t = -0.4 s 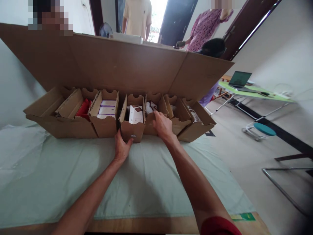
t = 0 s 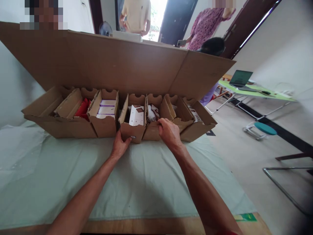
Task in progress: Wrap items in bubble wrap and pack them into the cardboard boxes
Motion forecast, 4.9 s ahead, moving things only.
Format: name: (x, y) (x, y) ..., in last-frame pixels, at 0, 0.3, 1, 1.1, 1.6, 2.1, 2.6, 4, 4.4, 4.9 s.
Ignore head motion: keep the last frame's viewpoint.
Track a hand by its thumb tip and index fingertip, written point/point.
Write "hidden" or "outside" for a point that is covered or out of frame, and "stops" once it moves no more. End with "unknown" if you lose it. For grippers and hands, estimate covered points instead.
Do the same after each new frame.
cardboard box with white and brown cartons: (133, 121) (134, 120) (134, 119) (128, 112) stops
cardboard box with purple and white packs: (105, 116) (105, 116) (105, 116) (105, 116) (105, 126) (142, 178) (149, 141) (145, 140) stops
clear bubble wrap sheet: hidden hidden hidden hidden hidden hidden hidden (49, 193) (118, 187) (119, 186)
left hand: (130, 137)/(125, 127) (131, 135)/(125, 125) (130, 140)/(124, 127) (129, 147)/(123, 134) (97, 173)/(97, 163) (105, 182)/(104, 161) (125, 156)/(121, 140) (73, 185)/(80, 180) (96, 213)/(101, 208) (90, 208)/(93, 204)
right hand: (160, 125)/(157, 124) (160, 126)/(156, 124) (149, 124)/(144, 121) (131, 125)/(125, 120) (115, 135)/(114, 138) (188, 191)/(188, 175) (159, 155)/(162, 147) (141, 183)/(142, 174) (150, 188)/(146, 173) (144, 180)/(141, 180)

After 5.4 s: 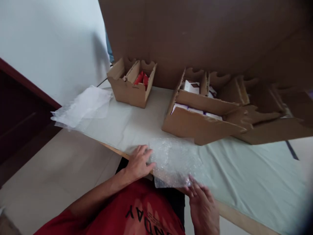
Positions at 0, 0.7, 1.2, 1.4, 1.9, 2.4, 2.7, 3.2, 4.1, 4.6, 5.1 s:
clear bubble wrap sheet: (176, 163) (169, 157) (168, 153) (167, 156) (169, 154) (167, 154) (171, 157) (173, 159) (170, 157) (243, 196) (226, 187)
clear bubble wrap sheet: hidden hidden hidden hidden (88, 109) (112, 125) (132, 138) (137, 140) (143, 145) (150, 149) (150, 149)
left hand: (153, 163)/(154, 153) (154, 155)/(158, 144) (151, 153)/(157, 144) (124, 130)/(126, 123) (102, 115)/(103, 116) unknown
right hand: (194, 182)/(195, 185) (176, 171)/(175, 162) (178, 164)/(178, 158) (175, 162)/(175, 154) (175, 163)/(177, 155) (176, 163)/(176, 155) (179, 163)/(179, 156) (160, 150)/(164, 143) (184, 157)/(185, 159) (275, 200)/(282, 181) unknown

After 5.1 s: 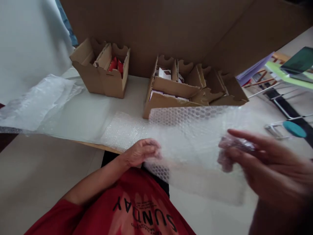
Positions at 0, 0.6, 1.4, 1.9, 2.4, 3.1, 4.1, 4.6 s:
clear bubble wrap sheet: (196, 150) (134, 136) (147, 139) (144, 138) stops
clear bubble wrap sheet: (125, 131) (131, 135) (144, 138) (146, 139) stops
left hand: (156, 149)/(159, 145) (115, 129)/(113, 122) (123, 134)/(123, 125) (124, 135)/(123, 137) (124, 140)/(123, 143) (123, 139)/(122, 142) (142, 140)/(143, 130) (143, 158)/(145, 152)

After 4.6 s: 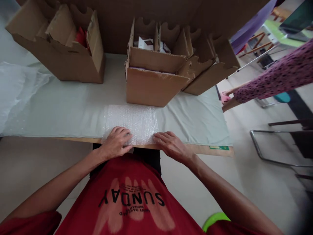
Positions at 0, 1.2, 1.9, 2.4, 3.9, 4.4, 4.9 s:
clear bubble wrap sheet: (131, 125) (135, 123) (140, 122) (138, 122) (123, 125) (121, 121) (121, 119)
clear bubble wrap sheet: (130, 125) (135, 124) (139, 123) (138, 123) (123, 126) (121, 122) (121, 120)
left hand: (131, 144)/(132, 137) (120, 122)/(119, 123) (122, 115)/(121, 113) (134, 128)/(139, 123) (120, 142)/(126, 138) (117, 140)/(119, 137) (115, 131)/(115, 129)
right hand: (162, 142)/(154, 140) (154, 127)/(160, 128) (158, 123)/(159, 127) (156, 126)/(154, 118) (139, 149)/(132, 136) (128, 136)/(127, 136) (126, 127)/(129, 128)

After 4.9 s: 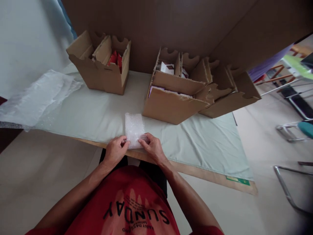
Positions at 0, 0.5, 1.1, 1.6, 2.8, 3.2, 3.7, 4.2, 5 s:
clear bubble wrap sheet: (134, 131) (135, 130) (136, 130) (146, 134) (205, 66) (182, 88) (176, 93) (179, 94) (185, 89)
clear bubble wrap sheet: (134, 131) (135, 131) (136, 131) (146, 134) (203, 67) (181, 88) (176, 93) (179, 94) (185, 89)
left hand: (127, 141)/(127, 139) (127, 140)/(127, 135) (130, 144)/(130, 144) (126, 125)/(121, 118) (154, 68)/(159, 50) (157, 82)/(159, 85) (157, 91)/(157, 93) (166, 91)/(170, 95) (153, 78)/(149, 71)
right hand: (139, 139)/(141, 141) (139, 138)/(140, 132) (144, 142)/(141, 137) (178, 134)/(173, 129) (243, 85)/(246, 78) (209, 94)/(198, 94) (195, 98)/(190, 101) unknown

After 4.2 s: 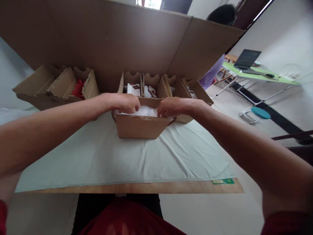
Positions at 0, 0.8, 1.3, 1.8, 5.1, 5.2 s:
cardboard box with purple and white packs: (143, 121) (143, 121) (144, 119) (143, 120) (96, 119) (98, 117)
left hand: (131, 112)/(137, 115) (109, 107)/(107, 99) (121, 109)/(119, 100) (113, 121)/(108, 111) (105, 146)/(81, 137) (106, 144)/(82, 135)

